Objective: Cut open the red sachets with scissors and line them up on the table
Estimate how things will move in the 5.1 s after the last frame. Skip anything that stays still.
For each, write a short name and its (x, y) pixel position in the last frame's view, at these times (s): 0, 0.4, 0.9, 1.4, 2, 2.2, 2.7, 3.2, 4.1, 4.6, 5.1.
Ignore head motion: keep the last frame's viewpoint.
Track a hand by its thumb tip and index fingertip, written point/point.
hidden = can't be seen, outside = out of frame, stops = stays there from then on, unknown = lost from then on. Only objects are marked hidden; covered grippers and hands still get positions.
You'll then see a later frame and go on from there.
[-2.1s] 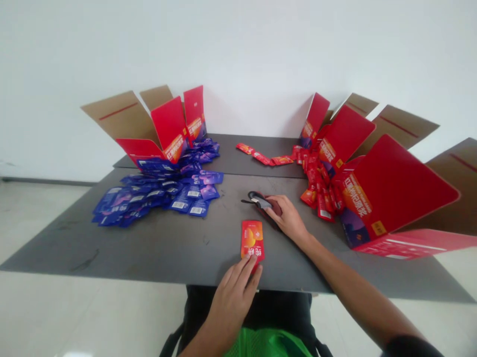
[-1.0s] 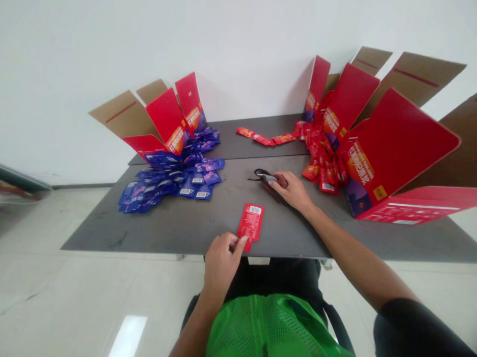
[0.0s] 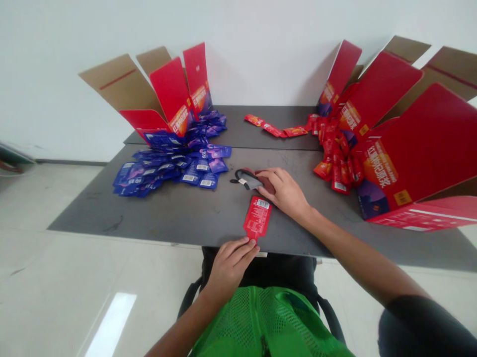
dark red and gray handheld tool with black cord: (256, 182) (243, 213) (270, 168) (272, 176) (271, 184) (274, 184) (298, 192) (280, 193) (282, 189) (268, 185) (270, 185)
red sachet: (258, 217) (254, 226) (258, 217) (260, 223) (300, 134) (313, 124) (322, 115) (316, 118) (306, 123) stops
left hand: (252, 257)/(260, 248) (252, 257)/(259, 249) (252, 253)/(260, 241) (238, 253)/(252, 246) (278, 132)/(270, 133) (298, 125)/(297, 124) (321, 103)/(318, 107) unknown
right hand: (258, 189)/(255, 178) (246, 219)/(241, 207) (270, 172)/(271, 163) (272, 180)/(272, 173) (272, 186)/(273, 180) (272, 188)/(273, 180) (267, 189)/(263, 177) (269, 187)/(265, 179) (266, 191)/(265, 179) (268, 189)/(268, 183) (270, 188)/(272, 183)

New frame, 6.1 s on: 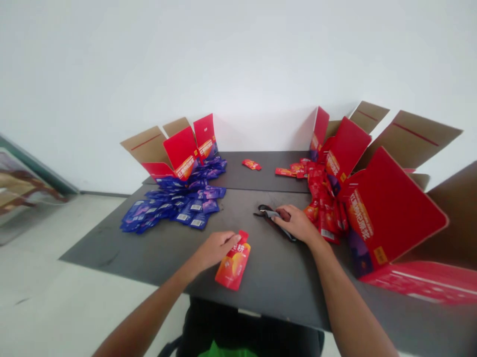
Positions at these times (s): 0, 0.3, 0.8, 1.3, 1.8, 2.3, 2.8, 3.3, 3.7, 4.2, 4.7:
dark red and gray handheld tool with black cord: (278, 215) (277, 216) (262, 216) (233, 242) (222, 261) (212, 278) (217, 257) (231, 227) (226, 245) (222, 255) (269, 240)
red sachet: (233, 263) (227, 271) (223, 272) (221, 270) (220, 279) (222, 256) (217, 280) (222, 270) (220, 274) (222, 278) (229, 268)
left hand: (240, 235)/(234, 249) (234, 245)/(237, 241) (227, 313)/(233, 293) (227, 311)/(235, 296) (223, 311)/(233, 298) (224, 308)/(233, 297) (224, 308)/(234, 298) (225, 308)/(233, 297) (224, 307)/(233, 296) (224, 308)/(233, 297) (223, 306)/(236, 290)
right hand: (274, 218)/(274, 214) (272, 218)/(273, 213) (257, 219)/(258, 211) (235, 247)/(231, 236) (224, 268)/(220, 256) (216, 277)/(211, 262) (220, 262)/(216, 247) (232, 237)/(228, 227) (228, 251)/(226, 241) (223, 261)/(221, 250) (269, 247)/(268, 235)

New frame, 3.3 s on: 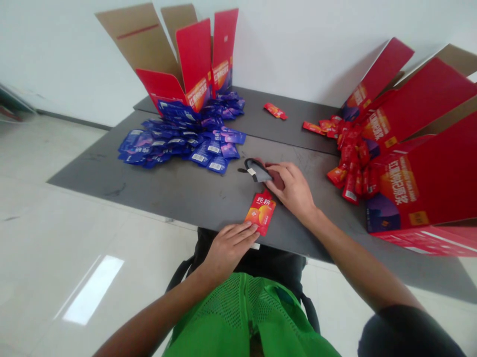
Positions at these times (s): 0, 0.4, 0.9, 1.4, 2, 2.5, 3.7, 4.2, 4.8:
dark red and gray handheld tool with black cord: (265, 175) (253, 191) (250, 200) (306, 192) (317, 211) (311, 221) hidden hidden (314, 223)
red sachet: (261, 213) (259, 216) (258, 219) (262, 212) (267, 198) (324, 158) (331, 159) stops
red sachet: (313, 128) (313, 128) (313, 128) (313, 128) (313, 128) (313, 128) (313, 128) (316, 130) (285, 167)
left hand: (253, 243)/(260, 235) (253, 242)/(260, 235) (252, 242)/(260, 235) (251, 241)/(263, 230) (250, 203)/(251, 196) (316, 158)/(317, 156) (312, 135)/(317, 129) (314, 133)/(310, 134) (285, 158)/(275, 171)
right hand: (265, 185)/(262, 174) (255, 198)/(253, 188) (252, 206)/(249, 196) (305, 198)/(305, 188) (315, 214)/(317, 204) (309, 228)/(311, 217) unknown

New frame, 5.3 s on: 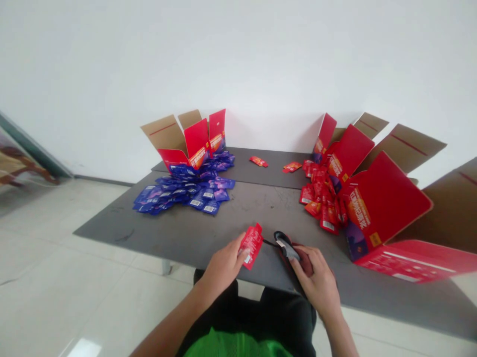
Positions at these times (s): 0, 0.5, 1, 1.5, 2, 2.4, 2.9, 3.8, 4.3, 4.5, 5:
dark red and gray handheld tool with black cord: (295, 256) (294, 239) (251, 229) (245, 239) (237, 250) (250, 218) (248, 231) (273, 214) (272, 217) (275, 219) (276, 224)
red sachet: (250, 246) (254, 251) (250, 254) (249, 260) (258, 234) (252, 251) (250, 255) (251, 247) (295, 186) (304, 183) (301, 184)
left hand: (246, 249)/(247, 234) (248, 287)/(256, 270) (242, 282)/(253, 273) (242, 282)/(252, 275) (242, 282)/(250, 277) (243, 282)/(251, 274) (243, 282)/(252, 274) (229, 265)/(241, 256) (286, 181)/(281, 183) (298, 182)/(296, 181) (300, 187)/(301, 183)
right hand: (293, 258)/(293, 248) (288, 241)/(290, 233) (252, 233)/(251, 223) (246, 247)/(244, 235) (237, 254)/(236, 242) (251, 224)/(251, 216) (249, 235)/(248, 226) (270, 218)/(272, 212) (271, 222)/(272, 214) stops

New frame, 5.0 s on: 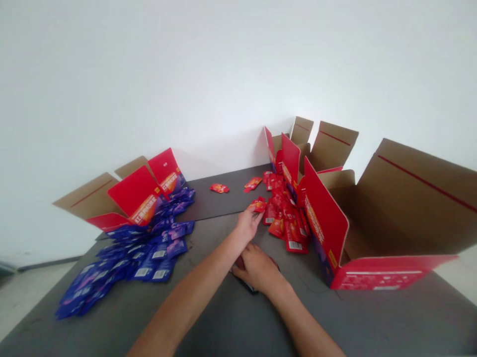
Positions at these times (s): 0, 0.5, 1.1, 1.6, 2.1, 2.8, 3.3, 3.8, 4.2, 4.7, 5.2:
dark red and gray handheld tool with black cord: (240, 266) (241, 267) (240, 265) (236, 264) (224, 264) (245, 235) (240, 241) (213, 256) (210, 264) (220, 258) (197, 294)
red sachet: (258, 205) (267, 210) (264, 211) (269, 211) stops
red sachet: (219, 188) (219, 188) (219, 188) (219, 188) (218, 187) (223, 231) (214, 279) (212, 283) (208, 281) (211, 280) (213, 309)
left hand: (258, 208)/(257, 203) (271, 215)/(270, 213) (263, 216)/(262, 210) (250, 203)/(254, 204) (233, 192)/(228, 185) (225, 253)/(229, 247) outside/(216, 319) outside/(216, 327) outside/(212, 314) outside/(215, 315) outside/(216, 340)
right hand: (233, 268)/(235, 251) (234, 269)/(236, 255) (235, 270)/(233, 253) (234, 269)/(232, 256) (227, 273)/(223, 262) (242, 239)/(242, 234) (237, 245)/(238, 239) (214, 265)/(213, 252) (212, 270)/(209, 259) (220, 263)/(218, 253) (199, 305)/(193, 290)

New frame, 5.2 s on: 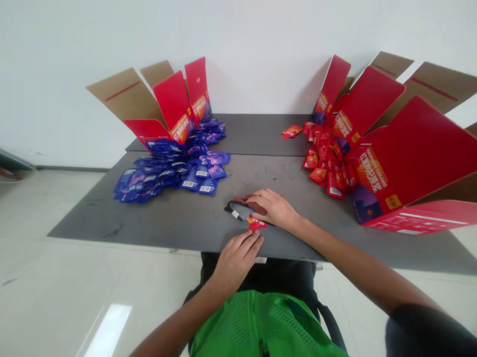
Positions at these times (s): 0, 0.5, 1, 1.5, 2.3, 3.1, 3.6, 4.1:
dark red and gray handheld tool with black cord: (248, 208) (245, 206) (253, 184) (254, 181) (242, 198) (267, 167) (270, 177) (273, 175)
red sachet: (256, 221) (256, 221) (258, 213) (259, 210) (256, 217) (261, 210) (265, 224) (265, 224)
left hand: (256, 253)/(262, 238) (257, 254)/(262, 239) (257, 254)/(262, 240) (256, 254)/(262, 240) (258, 254)/(262, 240) (255, 253)/(263, 237) (257, 251)/(264, 242) (242, 225)/(241, 222)
right hand: (249, 215)/(244, 204) (249, 207)/(244, 197) (254, 194)/(250, 184) (256, 188)/(251, 179) (247, 204)/(242, 193) (267, 174)/(266, 165) (270, 181)/(270, 176) (272, 179)/(273, 174)

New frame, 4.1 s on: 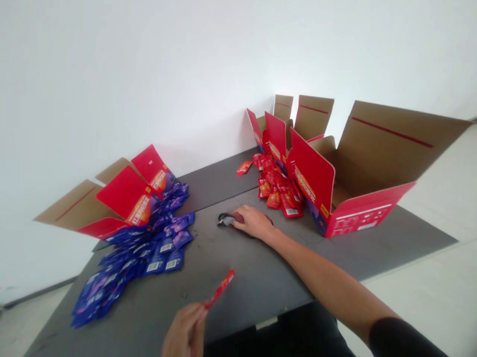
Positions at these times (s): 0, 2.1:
red sachet: (221, 288) (265, 186)
left hand: (195, 304)/(197, 297) (262, 188)/(263, 190)

